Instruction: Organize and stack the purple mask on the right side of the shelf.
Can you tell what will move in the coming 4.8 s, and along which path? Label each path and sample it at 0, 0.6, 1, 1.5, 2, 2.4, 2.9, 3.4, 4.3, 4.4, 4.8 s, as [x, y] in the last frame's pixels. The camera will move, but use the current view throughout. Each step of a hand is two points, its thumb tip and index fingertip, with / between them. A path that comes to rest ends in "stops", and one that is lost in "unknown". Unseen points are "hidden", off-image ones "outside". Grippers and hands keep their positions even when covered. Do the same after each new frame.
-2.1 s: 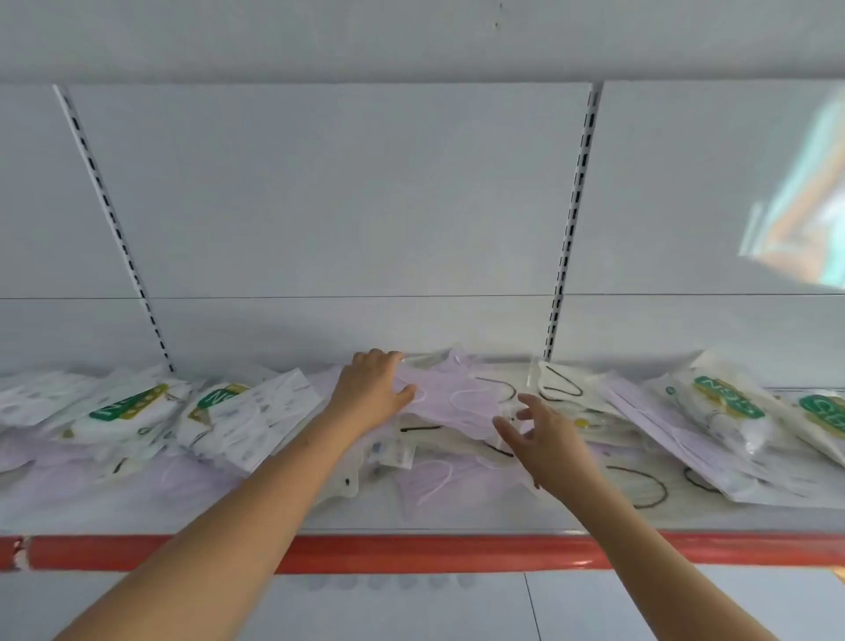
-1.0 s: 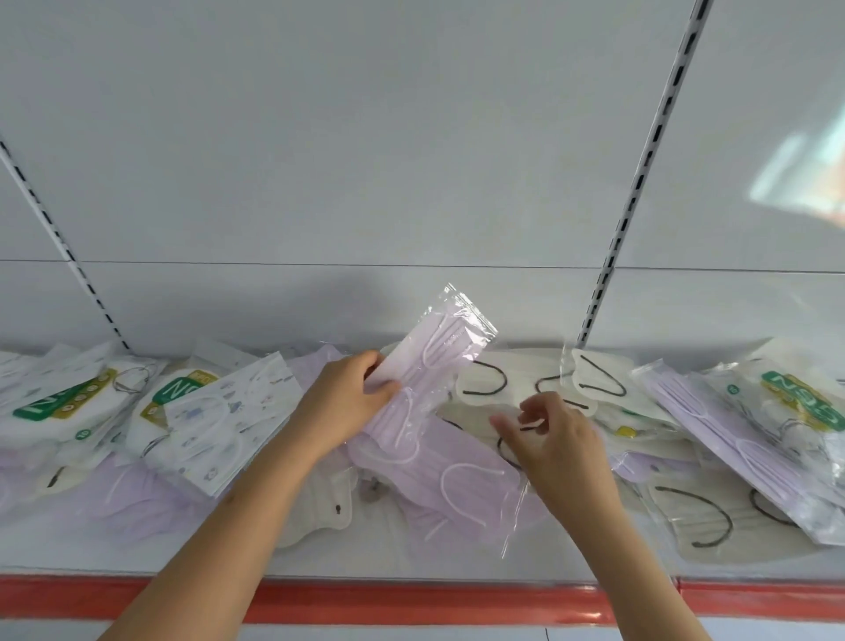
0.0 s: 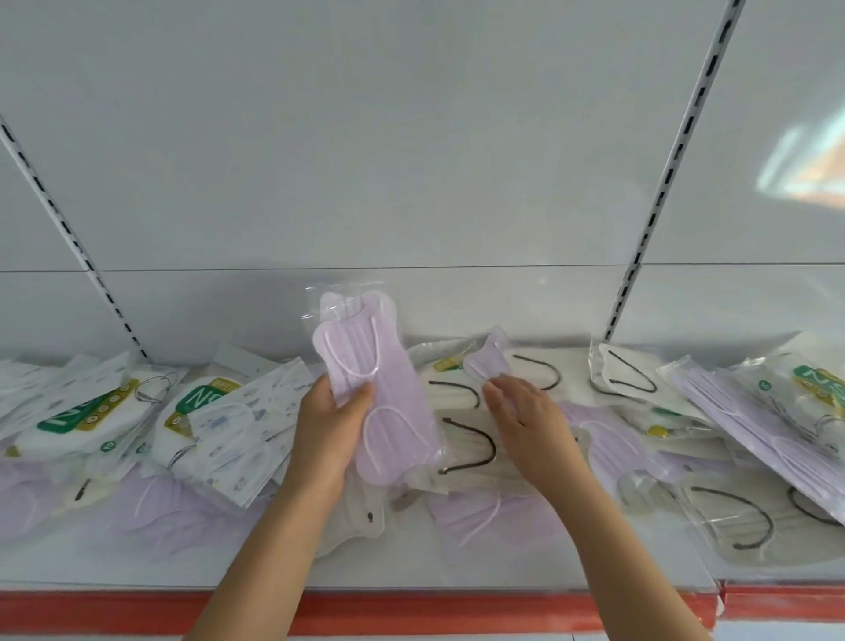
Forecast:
stack of purple masks: [375, 389] [395, 387] [417, 386] [368, 351] [406, 343] [419, 367] [403, 353] [516, 375] [462, 336] [476, 338] [440, 369]
wrapped purple mask: [491, 359] [525, 336] [411, 363] [370, 344] hidden hidden hidden hidden hidden hidden hidden
wrapped purple mask: [607, 443] [607, 443] [607, 443] [568, 373] [424, 357] hidden hidden hidden hidden hidden hidden
wrapped purple mask: [759, 434] [759, 434] [759, 434] [759, 434] [759, 434] [759, 434] [759, 434] [759, 434] [736, 378] [701, 342] hidden
left hand: [368, 382]/[372, 369] [379, 376]/[391, 376] [410, 365]/[410, 352] [369, 338]/[353, 317] [427, 347]/[422, 332] [428, 370]/[416, 340] [412, 360]/[399, 328] [514, 358]/[513, 348] [478, 352]/[480, 339] [508, 350]/[505, 339] [448, 365]/[439, 350]
right hand: [487, 388]/[491, 387] [526, 357]/[521, 356] [468, 398]/[469, 369] [578, 396]/[572, 424] [439, 402]/[423, 378] [569, 456]/[603, 494] [599, 377]/[592, 376] [511, 299]/[548, 239] [786, 420]/[764, 416] [678, 401]/[663, 380] [577, 463]/[607, 464]

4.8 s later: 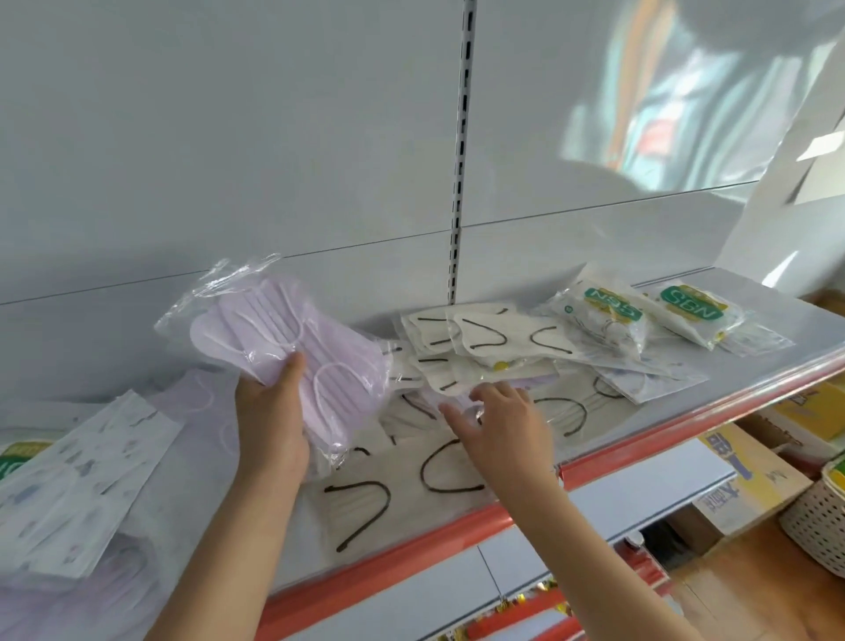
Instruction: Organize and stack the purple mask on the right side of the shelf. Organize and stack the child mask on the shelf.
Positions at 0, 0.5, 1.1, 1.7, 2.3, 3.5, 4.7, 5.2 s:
stack of purple masks: [297, 359] [292, 370] [346, 379] [333, 378] [352, 372] [768, 283] [717, 257] [743, 253]
left hand: [302, 353]/[293, 341] [293, 363]/[285, 341] [346, 361]/[346, 350] [316, 360]/[321, 351] [359, 356]/[360, 346] [768, 296]/[748, 290] [713, 259]/[685, 246] [724, 310]/[668, 291]
right hand: [441, 409]/[467, 404] [465, 346]/[457, 345] [401, 409]/[384, 412] [501, 359]/[500, 373] [416, 409]/[416, 373] outside [737, 252]/[746, 245] [712, 291]/[722, 308]

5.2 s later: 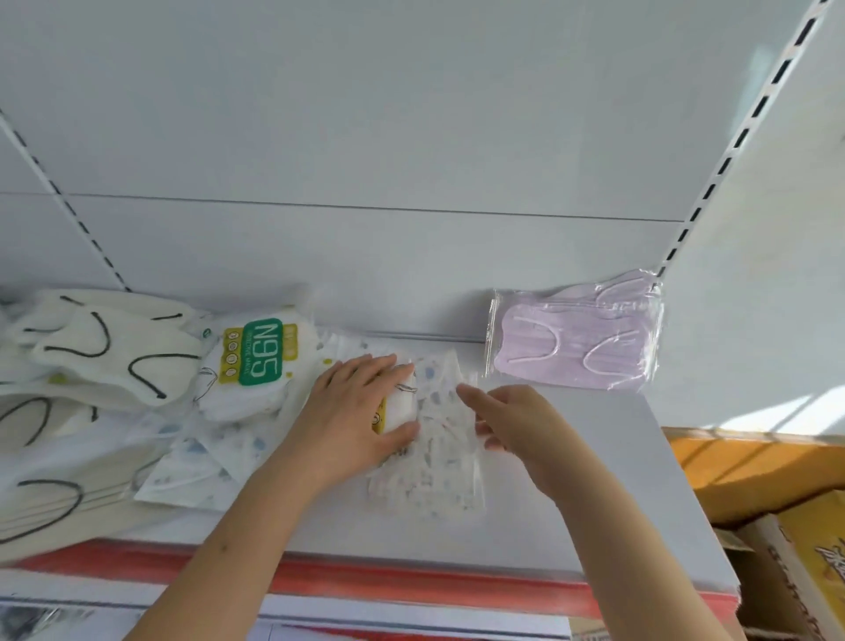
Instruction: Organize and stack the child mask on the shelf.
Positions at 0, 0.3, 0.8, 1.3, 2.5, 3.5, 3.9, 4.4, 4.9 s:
stack of patterned child masks: [438, 443] [407, 412] [391, 383] [309, 405] [243, 401] [218, 406] [184, 372] [275, 374] [336, 400]
bunch of patterned child masks: hidden hidden hidden hidden hidden [288, 325] [303, 232] [342, 362] hidden
green-labelled N95 mask pack: [383, 410] [383, 410] [383, 410] hidden [318, 405] [208, 486] stops
left hand: [415, 425]/[408, 361] [359, 423]/[357, 358] [370, 354]/[380, 361] [286, 374]/[296, 353] [229, 402]/[222, 363] [207, 394]/[192, 366] [177, 371]/[154, 338] [169, 322]/[245, 316] [279, 356]/[315, 354]
right hand: [452, 386]/[473, 418] [401, 378]/[396, 378] [410, 353]/[396, 331] [397, 417]/[422, 415] [383, 366]/[373, 366] [297, 350]/[325, 346] [352, 191]/[366, 193] [346, 315]/[343, 283] [357, 333]/[325, 300]

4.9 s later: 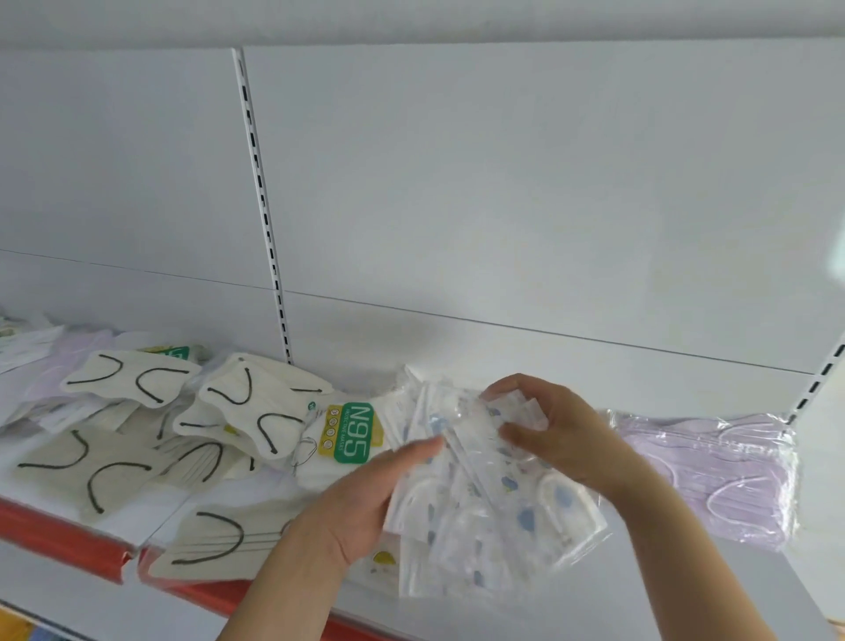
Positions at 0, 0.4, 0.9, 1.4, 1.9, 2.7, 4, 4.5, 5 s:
stack of patterned child masks: [488, 489] [499, 422] [613, 502] [613, 500] [533, 450] [546, 470] [499, 494] [499, 494] [507, 474]
bunch of patterned child masks: hidden hidden [449, 409] [449, 409] [449, 409] [449, 409] [418, 354] [458, 435] [538, 470]
green-labelled N95 mask pack: [448, 534] [448, 534] [448, 534] [448, 534] [448, 534] [448, 534] [354, 497] [346, 495] [346, 495]
left hand: [446, 440]/[465, 444] [502, 454]/[491, 416] [600, 526]/[583, 477] [584, 551]/[564, 515] [505, 506]/[488, 449] [522, 490]/[502, 453] [420, 485]/[399, 429] [469, 436]/[463, 455] [531, 493]/[514, 463]
right hand: [504, 431]/[486, 399] [528, 421]/[528, 405] [595, 509]/[589, 468] [610, 498]/[592, 478] [513, 475]/[514, 440] [541, 475]/[548, 476] [461, 351]/[472, 376] [495, 447]/[501, 407] [546, 435]/[548, 433]

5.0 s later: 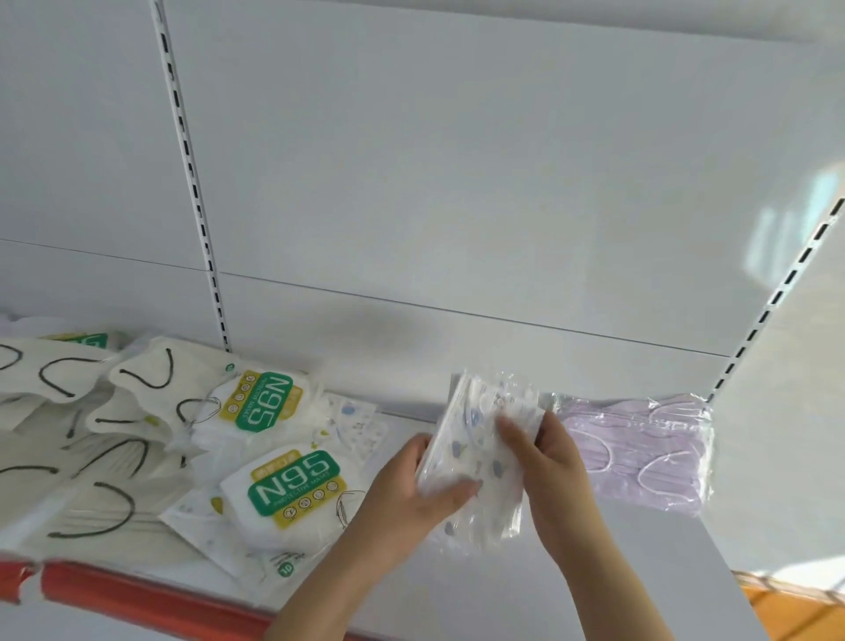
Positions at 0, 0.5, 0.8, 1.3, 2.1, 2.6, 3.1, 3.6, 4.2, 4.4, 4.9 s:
stack of patterned child masks: [452, 462] [458, 450] [417, 479] stops
bunch of patterned child masks: [482, 456] [455, 446] hidden hidden hidden hidden hidden hidden hidden hidden hidden
bunch of patterned child masks: [350, 426] [350, 426] [350, 426] [322, 424] [349, 392] [367, 382] [290, 394] [219, 408] [234, 423] [253, 420] [432, 420]
green-labelled N95 mask pack: [293, 492] [293, 492] [283, 492] [220, 436] [238, 446] [255, 498] stops
white mask with black loops: hidden hidden hidden hidden hidden [339, 314] [284, 324] [262, 320] [220, 416] stops
left hand: [478, 478]/[462, 448] [469, 466]/[455, 431] [380, 505]/[342, 405] [261, 436]/[230, 395] [296, 455]/[247, 394] [318, 407]/[325, 392] [288, 405]/[285, 385] [230, 428]/[228, 407] [252, 437]/[250, 409] [271, 451]/[270, 413] [421, 430]/[420, 415]
right hand: [494, 420]/[495, 417] [478, 451]/[488, 446] [418, 411]/[428, 396] [320, 415]/[334, 424] [367, 389]/[361, 388] [396, 394]/[392, 366] [399, 372]/[354, 377] [318, 347]/[312, 348] [232, 413]/[254, 374] [248, 406]/[272, 367] [454, 375]/[468, 376]

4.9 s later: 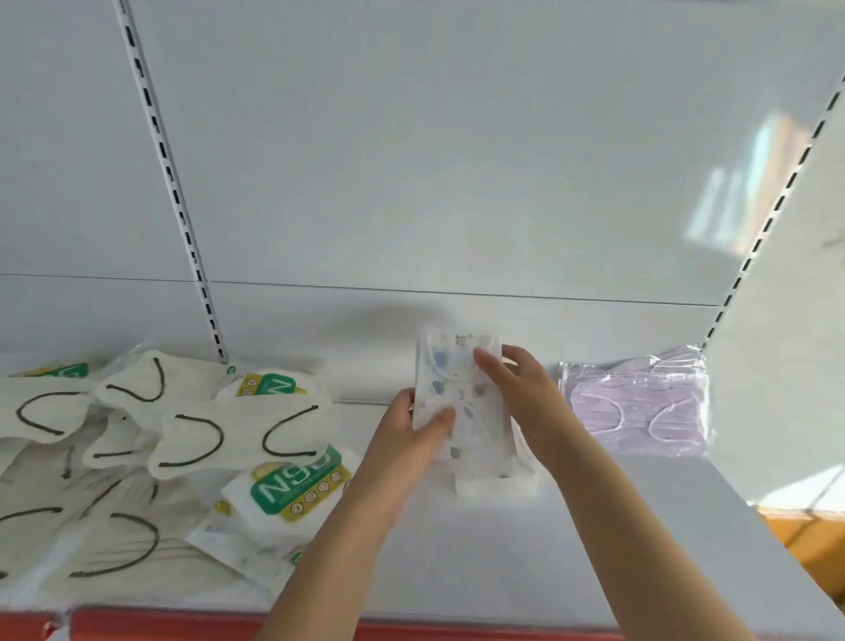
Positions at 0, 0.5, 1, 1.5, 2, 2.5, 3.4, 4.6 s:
stack of patterned child masks: [502, 473] [492, 425] [473, 430] stops
bunch of patterned child masks: [462, 400] [485, 421] hidden hidden hidden hidden hidden hidden
few patterned child masks: [231, 545] [231, 545] [231, 545] [279, 552] [213, 555] [160, 563] [187, 480] hidden
green-labelled N95 mask pack: [291, 489] [291, 489] [291, 489] [308, 458] [345, 447] [381, 436] stops
white mask with black loops: [240, 434] [240, 434] [240, 434] [240, 434] [318, 402] [313, 414] hidden [352, 419]
left hand: [450, 412]/[446, 399] [475, 423]/[473, 412] [372, 440]/[376, 414] [251, 510]/[205, 506] [161, 477]/[160, 470] [107, 498]/[114, 480] [78, 427]/[134, 424] [354, 438]/[364, 409]
right hand: [475, 354]/[483, 355] [492, 394]/[495, 412] [469, 394]/[473, 364] [303, 490]/[326, 428] [303, 443]/[313, 444] [281, 495]/[327, 463] [223, 495]/[229, 451] [457, 374]/[471, 357]

